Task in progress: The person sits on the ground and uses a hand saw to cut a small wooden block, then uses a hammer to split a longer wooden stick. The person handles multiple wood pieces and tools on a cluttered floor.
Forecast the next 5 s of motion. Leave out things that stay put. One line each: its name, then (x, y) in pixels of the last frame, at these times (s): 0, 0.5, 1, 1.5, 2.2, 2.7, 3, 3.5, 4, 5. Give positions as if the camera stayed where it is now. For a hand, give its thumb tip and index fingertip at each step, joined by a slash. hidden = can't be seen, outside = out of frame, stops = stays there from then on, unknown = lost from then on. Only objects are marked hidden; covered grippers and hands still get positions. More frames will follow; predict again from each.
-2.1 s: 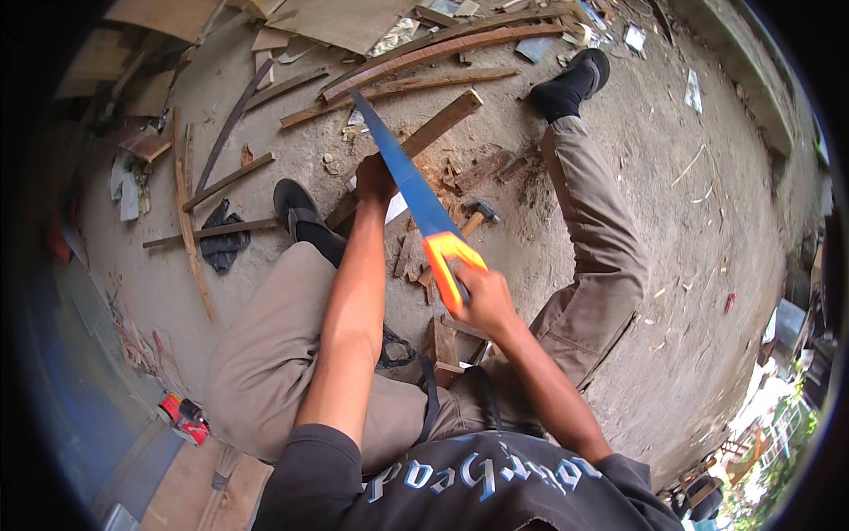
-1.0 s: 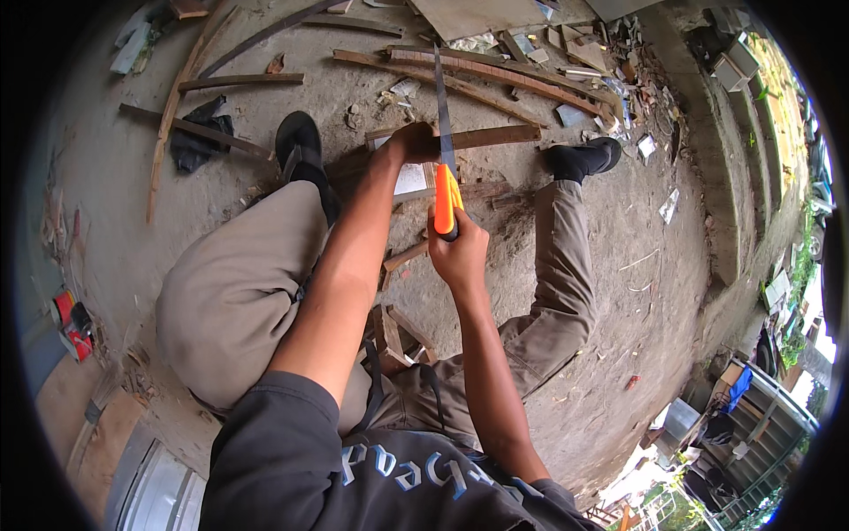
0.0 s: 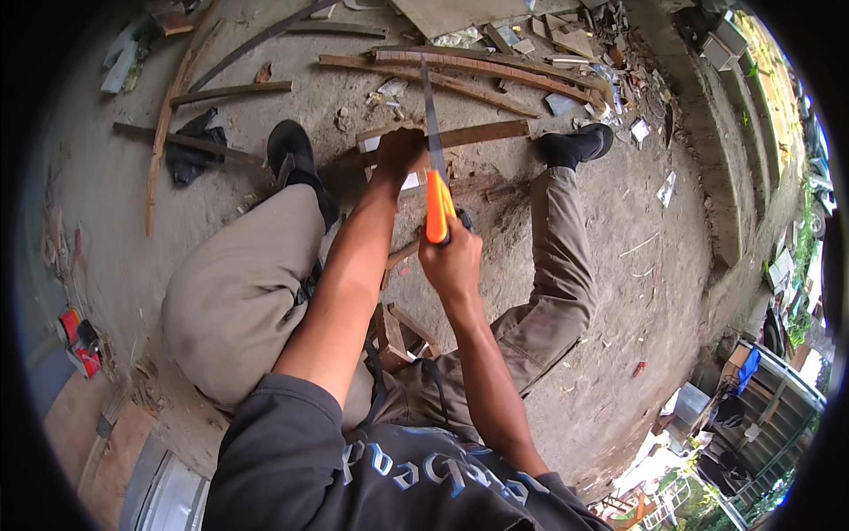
hand saw with orange-yellow handle: (436, 157) (430, 160) (434, 176) (428, 152) (437, 174) (412, 199) (418, 205) (414, 202) (415, 177) (430, 273)
long flat wooden stick: (427, 142) (428, 142) (422, 142) (416, 136) (418, 139) (387, 185) (405, 183) (402, 183) (398, 155) (405, 163)
left hand: (426, 148)/(414, 146) (423, 150)/(412, 148) (424, 145)/(407, 146) (416, 147)/(405, 142) (391, 162)/(393, 150) (372, 192)/(377, 174) (400, 195)/(401, 179) (408, 192)/(397, 181) (403, 168)/(394, 158) (391, 153)/(388, 163)
right hand: (430, 241)/(437, 232) (424, 237)/(429, 227) (425, 256)/(432, 247) (421, 223)/(428, 219) (427, 244)/(432, 234) (401, 256)/(410, 260) (403, 253)/(409, 254) (397, 263)/(405, 267) (398, 233)/(410, 232) (426, 346)/(428, 334)

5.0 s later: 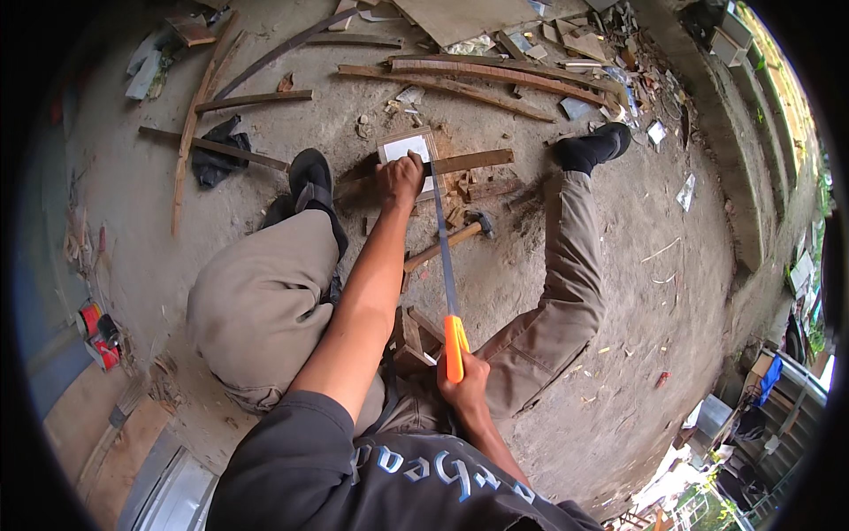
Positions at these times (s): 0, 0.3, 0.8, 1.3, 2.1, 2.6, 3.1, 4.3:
hand saw with orange-yellow handle: (447, 272) (442, 217) (436, 233) (444, 259) (434, 213) (435, 245) (427, 186) (431, 197)
right hand: (442, 345)/(445, 332) (433, 287)/(437, 289) (436, 304)/(440, 306) (439, 329)/(442, 327) (428, 284)/(434, 278) (434, 308)/(437, 308) (416, 247)/(429, 249) (429, 271)/(437, 268)

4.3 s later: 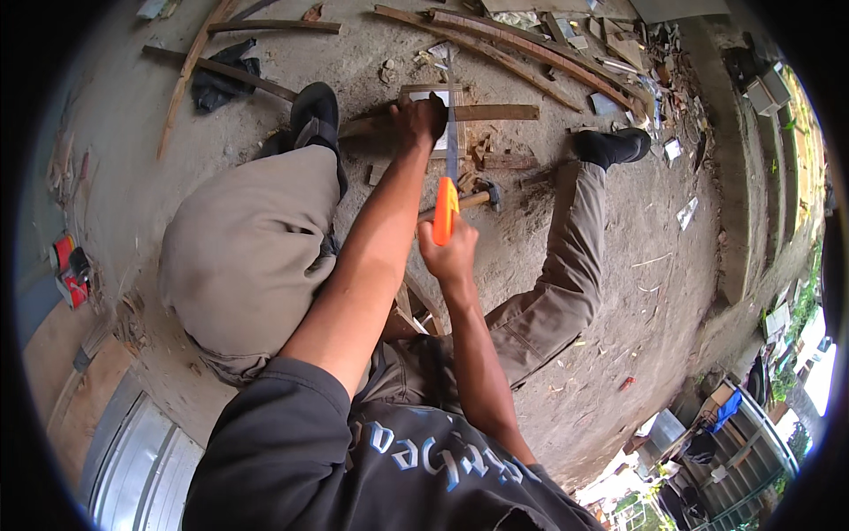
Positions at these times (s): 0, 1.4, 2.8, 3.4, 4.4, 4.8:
hand saw with orange-yellow handle: (451, 159) (458, 158) (512, 195) (510, 202) (505, 200) (506, 187)
long flat wooden stick: (438, 114) (413, 113) (441, 134) (443, 139) (449, 128) (450, 126)
left hand: (442, 110)/(436, 118) (404, 121)/(404, 107) (464, 136)/(460, 133) (464, 141)/(462, 139) (473, 143)/(467, 133) (468, 146)/(472, 117)
right hand: (435, 237)/(443, 234) (418, 214)/(426, 209) (501, 248)/(498, 255) (498, 249)/(495, 261) (488, 242)/(494, 243) (491, 227)/(489, 241)

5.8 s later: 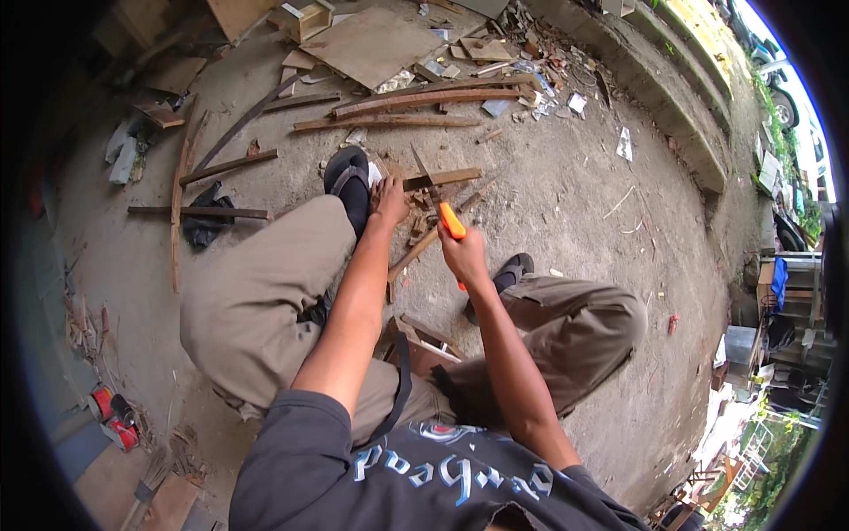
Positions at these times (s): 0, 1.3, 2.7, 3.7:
hand saw with orange-yellow handle: (439, 199) (449, 224) (435, 178) (448, 207)
left hand: (404, 204)/(399, 183) (411, 199)/(408, 198) (415, 197)/(412, 196) (410, 183)/(404, 182)
right hand: (440, 224)/(446, 234) (459, 271)/(460, 274) (440, 219)/(444, 228) (450, 246)/(458, 252)

